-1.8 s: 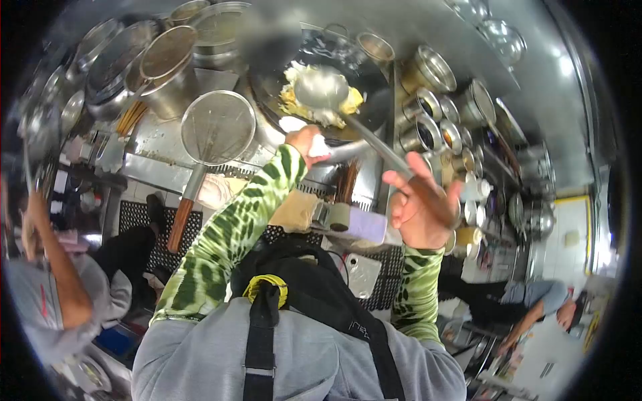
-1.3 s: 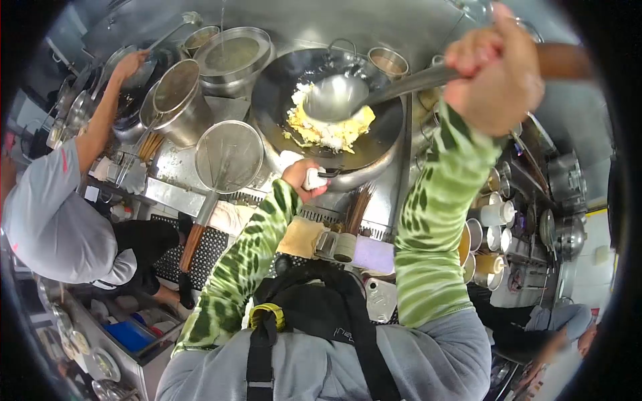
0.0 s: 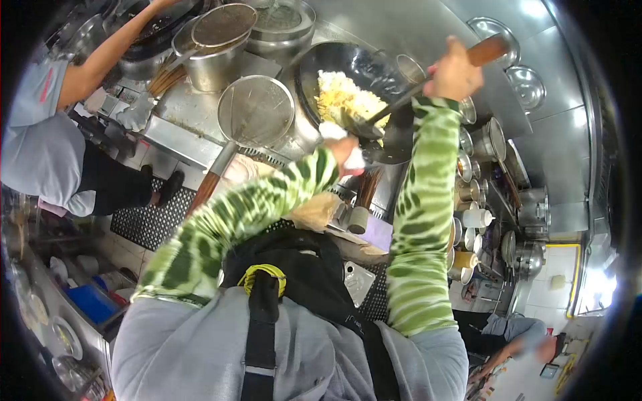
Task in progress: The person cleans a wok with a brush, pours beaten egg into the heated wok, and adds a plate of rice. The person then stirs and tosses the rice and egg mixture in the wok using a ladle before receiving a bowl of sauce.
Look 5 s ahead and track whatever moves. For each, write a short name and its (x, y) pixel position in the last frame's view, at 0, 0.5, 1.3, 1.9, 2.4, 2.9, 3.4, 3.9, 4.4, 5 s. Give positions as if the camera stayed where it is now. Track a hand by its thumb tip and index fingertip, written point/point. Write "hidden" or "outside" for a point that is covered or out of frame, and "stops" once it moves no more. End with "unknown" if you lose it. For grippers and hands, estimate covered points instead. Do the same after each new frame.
black wok: (355, 102) (360, 101) (361, 91) (369, 92) (359, 102) (348, 113) (352, 109) (358, 93) (366, 93) (363, 111)
metal ladle with wooden handle: (409, 94) (416, 82) (404, 66) (429, 92) (430, 91) (430, 90) (433, 95) (433, 79) (420, 80) (403, 106)
white cloth: (344, 146) (324, 167) (340, 134) (335, 134) (324, 158) (312, 184) (338, 148) (341, 131) (342, 134) (347, 145)
left hand: (349, 149)/(348, 152) (337, 164)/(337, 166) (351, 135)/(353, 141) (346, 134)/(345, 137) unknown
right hand: (465, 43)/(457, 45) (462, 33)/(459, 44) (438, 26)/(436, 28) (466, 61)/(470, 60) unknown

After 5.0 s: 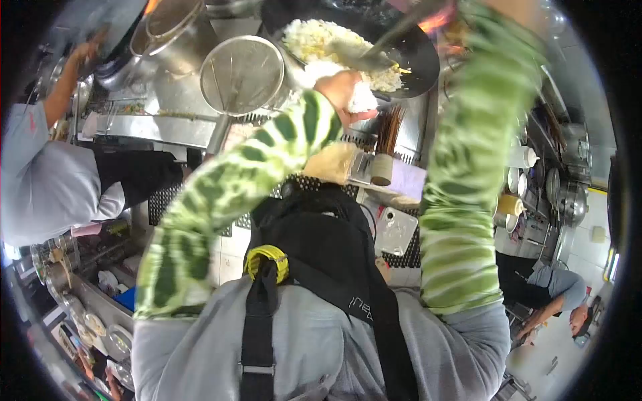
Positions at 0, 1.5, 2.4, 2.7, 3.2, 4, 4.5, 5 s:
black wok: (351, 42) (349, 33) (349, 12) (355, 15) (344, 29) (344, 30) (353, 28) (346, 15)
metal ladle with wooden handle: (401, 26) outside outside outside outside outside outside outside
white cloth: (343, 86) (330, 116) (333, 71) (337, 72) (327, 96) (336, 98) (334, 113) (334, 70)
left hand: (355, 90)/(358, 93) (343, 106)/(343, 108) (346, 65)/(348, 77) (354, 66)/(352, 71) (344, 100)/(349, 99) (351, 95)/(355, 99) (347, 112)/(350, 111) (348, 64)/(348, 79)

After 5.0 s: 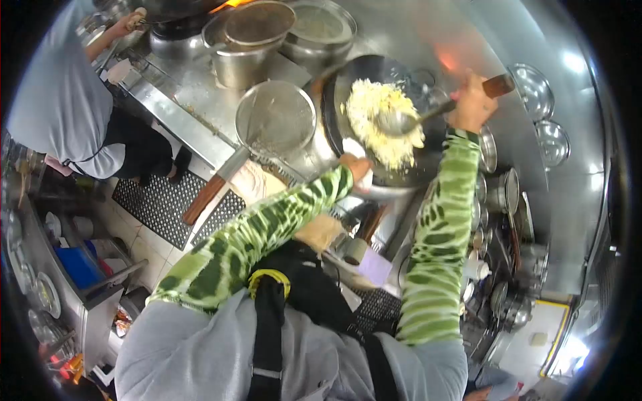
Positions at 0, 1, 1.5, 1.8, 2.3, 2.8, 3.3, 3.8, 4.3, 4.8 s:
black wok: (389, 120) (395, 118) (393, 118) (394, 135) (393, 141) (384, 143) (380, 138) (391, 120) stops
metal ladle with wooden handle: (438, 110) (465, 123) (448, 122) (458, 147) (445, 132) (478, 126) (456, 138) (460, 99) (461, 134) (450, 116)
white cloth: (357, 160) (357, 164) (352, 161) (362, 180) (339, 190) (327, 205) (343, 195) (357, 159) stops
left hand: (371, 161)/(364, 172) (371, 166)/(369, 169) (362, 170)/(362, 171) (370, 182)/(370, 185) (343, 195)/(349, 192) (348, 206)/(350, 205) (354, 196)/(352, 201) (370, 161)/(366, 172) (374, 166)/(373, 169) (370, 170)/(368, 173)
right hand: (485, 73)/(484, 82) (503, 91)/(501, 101) (495, 98)/(497, 105) (519, 95)/(512, 100) (494, 78)/(492, 82) (533, 97)/(527, 103) (511, 92)/(509, 101) (494, 65)/(495, 72) (502, 105)/(501, 119) (490, 94)/(491, 99)

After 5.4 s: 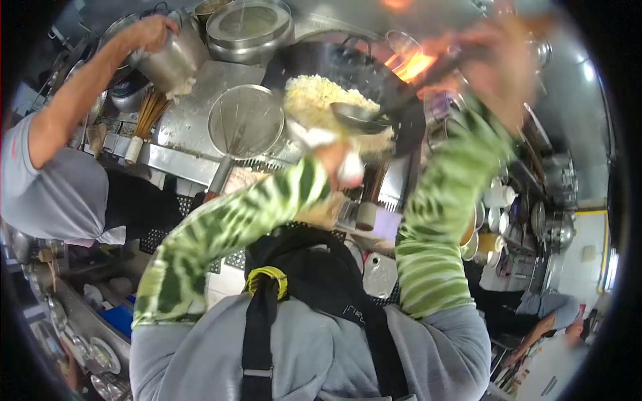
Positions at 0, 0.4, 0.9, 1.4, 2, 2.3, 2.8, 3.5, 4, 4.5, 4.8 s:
black wok: (344, 98) (342, 104) (340, 94) (344, 107) (348, 82) (346, 79) (349, 77) (339, 110) (340, 97) (346, 95) (344, 90)
metal ladle with wooden handle: (426, 78) (406, 84) (384, 66) (409, 57) (393, 31) (418, 70) (398, 48) (436, 79) (417, 76) (385, 60) (407, 61)
white cloth: (334, 153) (329, 150) (322, 157) (316, 183) (332, 130) (332, 130) (330, 129) (328, 176) (333, 142) (326, 157) (326, 139)
left hand: (345, 152)/(346, 157) (341, 157)/(342, 158) (334, 157)/(338, 157) (335, 177)/(339, 177) (346, 119)/(348, 125) (346, 127)/(347, 129) (344, 124)/(346, 128) (343, 156)/(347, 159) (338, 144)/(341, 144) (338, 157)/(341, 156) (335, 137)/(338, 143)
right hand: (484, 25)/(485, 12) outside/(450, 4) (433, 2)/(443, 6) (445, 3)/(442, 8) outside outside/(431, 4) outside (456, 29)/(457, 9) (446, 2)/(451, 3) (428, 3)/(428, 8) outside

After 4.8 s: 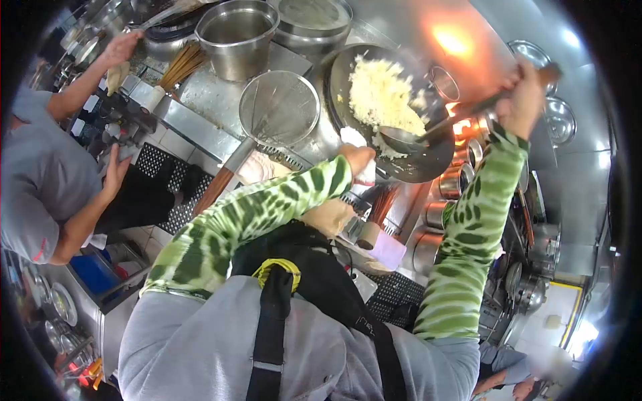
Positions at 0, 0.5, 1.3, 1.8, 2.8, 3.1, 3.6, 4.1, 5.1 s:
black wok: (391, 113) (395, 102) (394, 100) (396, 97) (399, 104) (386, 112) (390, 122) (383, 126) (392, 105)
metal ladle with wooden handle: (465, 114) (436, 74) (445, 89) (451, 100) (457, 97) (446, 108) (473, 103) (497, 139) (485, 107)
white cloth: (359, 153) (363, 142) (363, 143) (364, 143) (358, 145) (356, 158) (335, 185) (355, 188) (363, 141)
left hand: (369, 154)/(368, 160) (375, 142)/(370, 152) (374, 147)/(372, 153) (375, 144)/(372, 154) (369, 150)/(366, 153) (368, 165)/(368, 169) (355, 182)/(358, 182) (369, 186)/(364, 184) (373, 144)/(371, 151)
right hand: (525, 63)/(523, 71) (477, 46)/(477, 50) (466, 54)/(471, 74) (488, 67)/(488, 76) (502, 63)/(497, 62) (504, 66)/(497, 73) (523, 77)/(523, 75) (549, 88)/(540, 83) (504, 61)/(507, 52)

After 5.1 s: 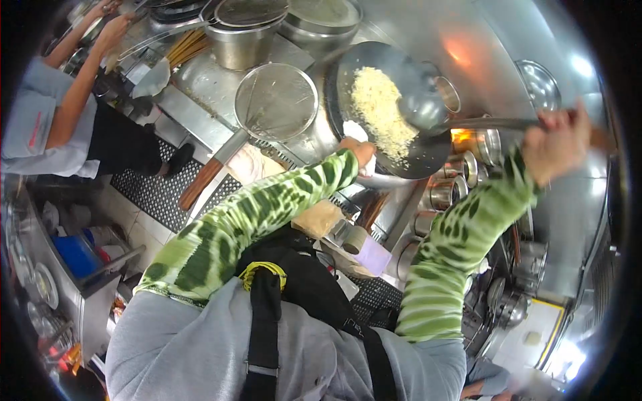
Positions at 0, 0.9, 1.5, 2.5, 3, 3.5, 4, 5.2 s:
black wok: (393, 110) (398, 106) (401, 107) (388, 129) (374, 138) (385, 130) (395, 111) (392, 103)
metal ladle with wooden handle: (488, 123) (465, 129) (489, 104) (464, 114) (500, 145) (478, 162) (392, 185) (418, 168)
white cloth: (359, 144) (361, 151) (359, 151) (330, 185) (327, 206) (360, 184) (350, 144) (358, 143)
left hand: (369, 148)/(366, 155) (380, 145)/(377, 156) (373, 153)/(372, 152) (355, 197)/(354, 199) (355, 206)/(344, 209) (371, 181)/(369, 188) (363, 149)/(361, 155) (370, 147)/(368, 154)
right hand: (513, 80)/(518, 72) (506, 100)/(504, 110) (514, 88)/(514, 86) (530, 97)/(527, 100) (562, 125)/(557, 120) (531, 122)/(534, 117) (376, 240)/(375, 216) (409, 215)/(424, 196)

